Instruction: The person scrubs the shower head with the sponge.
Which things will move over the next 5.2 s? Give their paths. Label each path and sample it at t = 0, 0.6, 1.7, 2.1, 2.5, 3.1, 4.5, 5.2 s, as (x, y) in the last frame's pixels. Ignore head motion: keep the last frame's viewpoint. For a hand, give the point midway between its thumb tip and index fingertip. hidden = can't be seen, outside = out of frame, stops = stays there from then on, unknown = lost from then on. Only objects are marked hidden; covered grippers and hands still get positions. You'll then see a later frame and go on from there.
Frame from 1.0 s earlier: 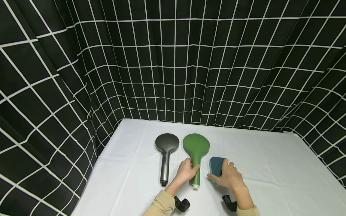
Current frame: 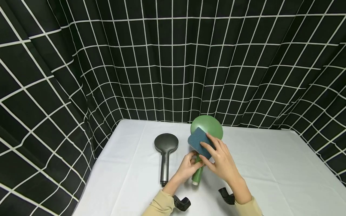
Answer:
green shower head: (209, 128) (206, 142) (210, 125) (208, 134) (208, 125) (203, 131) (200, 134) (200, 134)
blue sponge: (201, 142) (216, 116) (195, 138) (228, 110) (199, 142) (219, 122) (223, 118) (222, 121)
left hand: (206, 157) (209, 156) (203, 151) (204, 153) (202, 151) (202, 152) (198, 152) (198, 152)
right hand: (205, 148) (217, 121) (201, 143) (230, 115) (206, 148) (221, 129) (225, 125) (227, 125)

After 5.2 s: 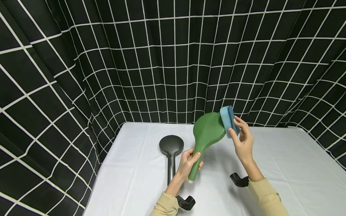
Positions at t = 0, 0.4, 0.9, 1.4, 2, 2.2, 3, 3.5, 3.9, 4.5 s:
green shower head: (207, 135) (202, 133) (218, 139) (206, 131) (213, 139) (214, 136) (216, 138) (211, 138) (212, 137) (210, 141)
blue sponge: (229, 121) (223, 131) (234, 116) (228, 134) (228, 115) (234, 123) (236, 121) (225, 123) (230, 122) (223, 125)
right hand: (234, 125) (228, 136) (245, 118) (237, 135) (236, 115) (242, 119) (241, 121) (231, 125) (234, 124) (222, 132)

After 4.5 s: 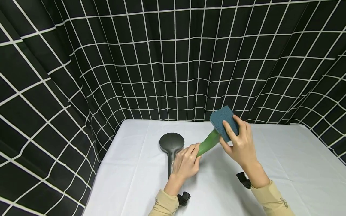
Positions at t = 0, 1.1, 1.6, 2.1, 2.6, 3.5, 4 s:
green shower head: (211, 140) (207, 135) (205, 140) (200, 142) (209, 136) stops
blue sponge: (225, 123) (223, 129) (216, 126) (210, 128) (230, 118) (223, 123) (231, 119)
left hand: (204, 149) (209, 152) (210, 155) (207, 153) (206, 154) (204, 152) (203, 151)
right hand: (225, 131) (226, 136) (217, 134) (212, 135) (229, 126) (224, 131) (232, 127)

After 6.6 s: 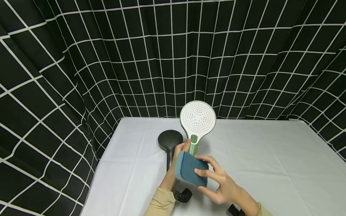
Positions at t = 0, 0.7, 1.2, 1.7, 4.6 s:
blue sponge: (192, 169) (186, 176) (210, 131) (190, 171) (188, 169)
right hand: (198, 178) (194, 183) (211, 143) (196, 178) (195, 176)

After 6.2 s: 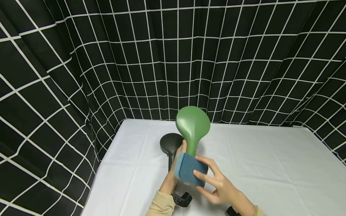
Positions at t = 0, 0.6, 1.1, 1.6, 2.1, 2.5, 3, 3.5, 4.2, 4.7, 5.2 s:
green shower head: (192, 130) (193, 122) (195, 131) (195, 130) (202, 134) (202, 132) (203, 139) (207, 145) (207, 148) (205, 150) (205, 150)
blue sponge: (191, 170) (203, 139) (191, 163) (192, 167) (221, 133) (202, 158) (219, 163) (228, 165) stops
left hand: (195, 145) (197, 147) (195, 146) (194, 146) (199, 152) (200, 151) (208, 151) (211, 156) (210, 160) (200, 153) (173, 160)
right hand: (199, 176) (204, 152) (198, 173) (198, 177) (220, 146) (206, 170) (223, 170) (232, 168) (230, 172) (232, 166) (229, 166)

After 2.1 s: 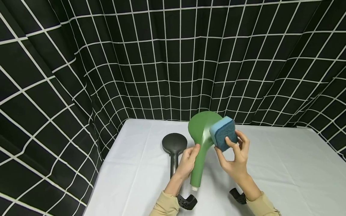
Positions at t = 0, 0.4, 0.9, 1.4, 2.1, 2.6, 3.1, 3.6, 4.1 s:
green shower head: (204, 134) (204, 132) (205, 139) (209, 146) (209, 148) (207, 150) stops
blue sponge: (224, 133) (204, 159) (221, 163) (230, 166) (230, 168) (229, 166) stops
left hand: (201, 152) (202, 152) (210, 151) (214, 156) (212, 160) (202, 153) (175, 160) (179, 161) (180, 153)
right hand: (222, 146) (208, 170) (226, 171) (234, 169) (233, 173) (234, 166) (232, 167) (231, 168) (232, 165)

